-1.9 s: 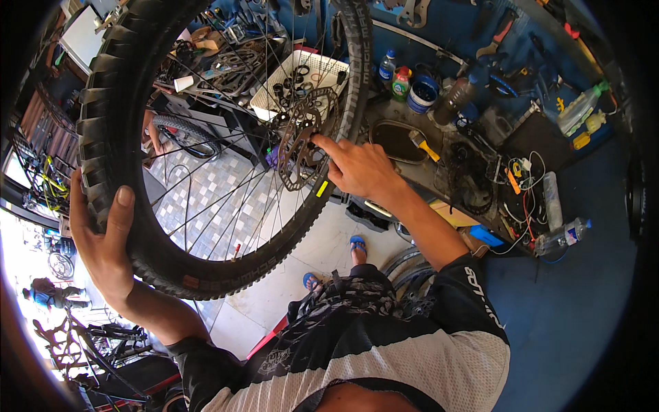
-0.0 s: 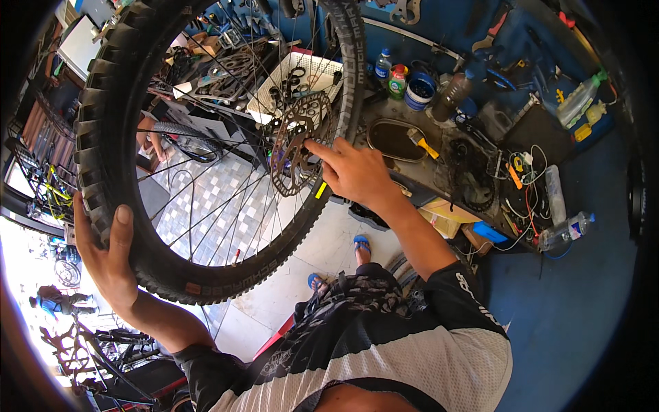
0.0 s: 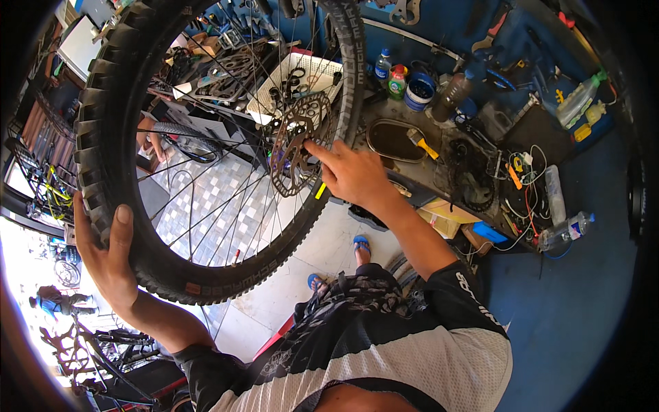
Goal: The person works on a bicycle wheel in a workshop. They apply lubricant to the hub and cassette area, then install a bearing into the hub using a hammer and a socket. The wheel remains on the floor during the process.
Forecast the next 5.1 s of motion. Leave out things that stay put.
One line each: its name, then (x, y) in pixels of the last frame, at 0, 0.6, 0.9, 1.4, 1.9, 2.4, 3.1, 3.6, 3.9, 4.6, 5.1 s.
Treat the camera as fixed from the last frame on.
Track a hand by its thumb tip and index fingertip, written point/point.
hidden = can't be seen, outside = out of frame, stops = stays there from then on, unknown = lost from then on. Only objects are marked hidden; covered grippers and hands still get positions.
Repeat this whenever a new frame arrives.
bicycle wheel with knobby tire and disc rotor: (252, 142) (250, 140) (221, 155) (251, 246) (252, 261) (255, 259) (214, 226) (229, 174) (239, 154) (252, 122) (247, 119)
left hand: (119, 207)/(89, 187) (122, 206)/(88, 187) (76, 241)/(55, 220) (246, 240)/(244, 221) (243, 271)/(245, 266) (246, 266)/(233, 265) (95, 277)/(69, 248) (58, 237)/(44, 222) (45, 195)/(27, 180) (76, 140)/(45, 111) (107, 109)/(79, 74)
right hand: (329, 172)/(312, 145) (325, 171)/(304, 153) (390, 176)/(371, 156) (415, 230)/(409, 216) (421, 254)/(420, 244) (407, 274)/(410, 264) (420, 176)/(423, 166) (414, 105)/(422, 87) (409, 107)/(418, 107) (411, 103)/(426, 94) (395, 118)/(398, 90)

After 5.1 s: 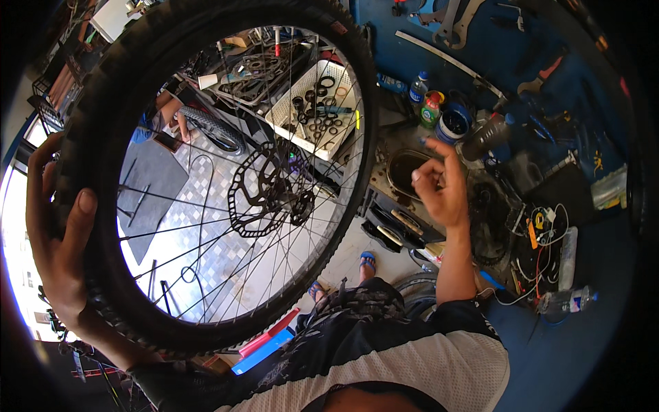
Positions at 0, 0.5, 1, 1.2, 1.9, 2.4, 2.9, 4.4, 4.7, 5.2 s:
bicycle wheel with knobby tire and disc rotor: (237, 180) (218, 223) (209, 233) (211, 231) (209, 230) (213, 234) (217, 236) (216, 234) (213, 239) (207, 242)
left hand: (85, 184)/(59, 130) (99, 207)/(72, 157) (105, 213)/(74, 160) (106, 212)/(76, 159) (106, 213)/(77, 161) (107, 214)/(77, 160) (109, 214)/(78, 160) (109, 218)/(82, 168) (114, 225)/(78, 176) (130, 259)/(89, 209)
right hand: (416, 173)/(426, 140) (337, 252)/(326, 223) (330, 234)/(315, 213) (321, 249)/(310, 222) (313, 241)/(307, 218) (340, 242)/(309, 215) (334, 242)/(314, 215) (312, 268)/(310, 215) (308, 271)/(306, 221) (328, 280)/(322, 248)

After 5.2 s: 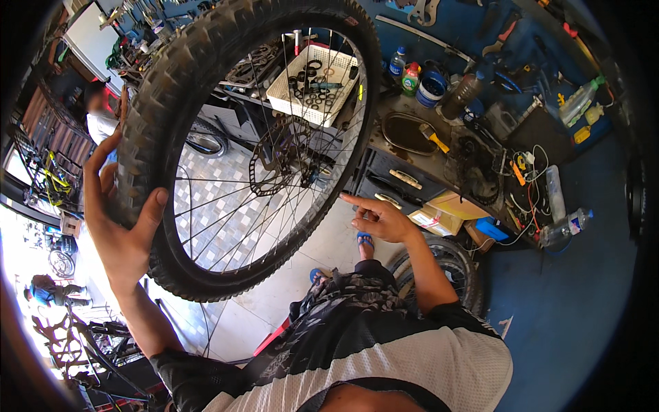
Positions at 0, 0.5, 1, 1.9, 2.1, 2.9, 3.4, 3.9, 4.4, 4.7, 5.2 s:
bicycle wheel with knobby tire and disc rotor: (263, 154) (252, 227) (249, 266) (281, 223) (282, 217) (292, 216) (292, 214) stops
left hand: (162, 187)/(114, 131) (171, 253)/(148, 202) (239, 258)/(235, 233) (285, 238)/(266, 230) (285, 229)/(267, 227) (298, 239)/(283, 238) (297, 236)/(285, 237) (299, 237)/(286, 239) (300, 235)/(287, 238) stops
right hand: (354, 227)/(343, 197) (396, 240)/(395, 219) (407, 252)/(407, 238) (376, 119)/(370, 109) (371, 104)/(366, 96) (346, 95)/(341, 90) (342, 89)/(338, 84) (334, 89)/(330, 85) (320, 120)/(320, 116) (323, 91)/(328, 89) (338, 93)/(341, 89)

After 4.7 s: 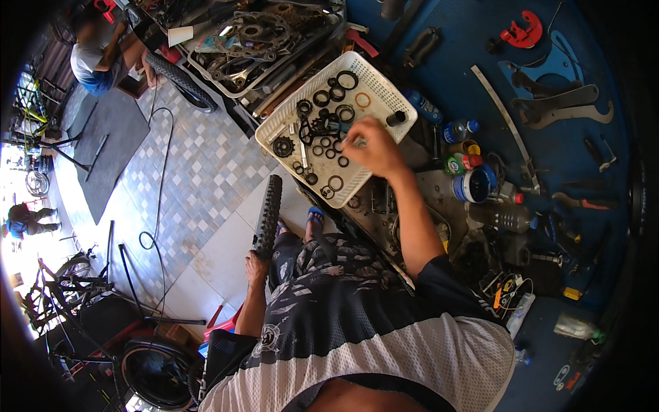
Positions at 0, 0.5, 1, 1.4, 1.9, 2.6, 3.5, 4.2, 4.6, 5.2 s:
bicycle wheel with knobby tire and disc rotor: (267, 229) (268, 226) (267, 227) (268, 226) (267, 226) (267, 227) (266, 227) (267, 226) (274, 245) (274, 245)
small ring bearing: hidden hidden hidden hidden hidden (353, 154) (342, 154) (368, 146) (353, 150) (356, 153)
left hand: (269, 258)/(254, 254) (269, 253)/(255, 249) (270, 256)/(255, 252) (269, 255)/(254, 252) (269, 254)/(254, 251) (272, 254)/(255, 250) (272, 253)/(255, 249) (271, 253)/(255, 250) (254, 219)/(241, 210) (283, 138)/(283, 139)
right hand: (345, 146)/(352, 142) (364, 147)/(370, 142) (340, 156)/(343, 142) (350, 144)/(354, 136) (353, 162)/(354, 148) (356, 163)/(356, 142) (338, 164)/(341, 144) (384, 155)/(360, 137) (353, 157)/(355, 143) (351, 160)/(356, 146)

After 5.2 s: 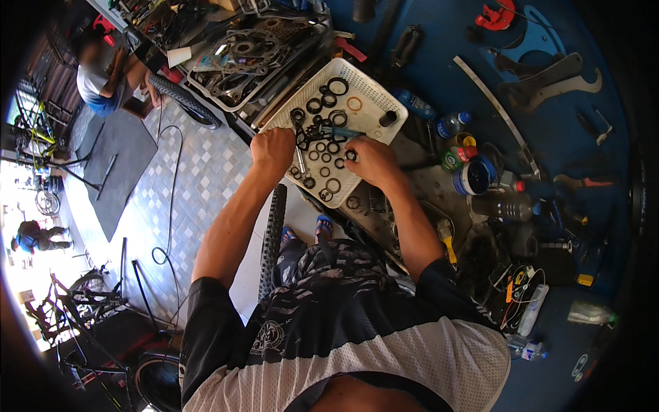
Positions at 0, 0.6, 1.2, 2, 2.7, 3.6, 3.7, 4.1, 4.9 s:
small ring bearing: (351, 156) (362, 155) (361, 156) (320, 160) (318, 167) (319, 170) (319, 169) (332, 162) (413, 172)
short silver socket: hidden hidden (303, 139) (305, 156) (303, 162) (304, 164) (304, 163) (307, 156) (294, 131)
left hand: (280, 146)/(280, 147) (280, 142)/(279, 141) (299, 149)/(298, 136) (308, 166)/(310, 143) (306, 168)/(313, 145) (308, 172)/(314, 147) (307, 172)/(314, 147) (304, 167)/(307, 146) (283, 136)/(277, 126)
right hand: (347, 162)/(351, 149) (364, 163)/(360, 145) (358, 169)/(361, 146) (321, 174)/(320, 143) (319, 182)/(320, 150) (319, 184)/(322, 152) (320, 183)/(323, 151) (328, 174)/(330, 144) (429, 170)/(416, 169)

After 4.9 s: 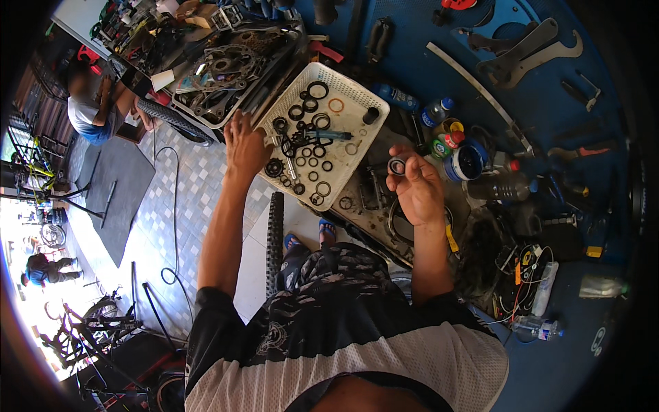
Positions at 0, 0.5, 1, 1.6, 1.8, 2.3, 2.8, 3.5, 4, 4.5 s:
bicycle wheel with knobby tire and disc rotor: (275, 247) (275, 247) (274, 240) (249, 265) (240, 273) (243, 290) (261, 385) (302, 342) (328, 330) (338, 312)
small ring bearing: (396, 166) (388, 158) (385, 168) (419, 279) (368, 331) (347, 357) (344, 327) hidden hidden (372, 334)
left hand: (269, 146)/(263, 137) (241, 208)/(234, 202) (287, 264)/(265, 252) (246, 270)/(224, 251) (232, 277)/(213, 258) (236, 287)/(226, 266) (220, 332)/(211, 306) (188, 283)/(185, 262) (255, 270)/(254, 264) (269, 255)/(262, 249)
right hand: (413, 162)/(400, 163) (409, 155)/(387, 153) (407, 168)/(384, 161) (417, 290)/(419, 280) (364, 334)/(370, 328) (343, 356)/(345, 355) (340, 325)/(343, 327) (372, 336)/(372, 334) (373, 345)/(372, 347) (370, 329)/(371, 332)

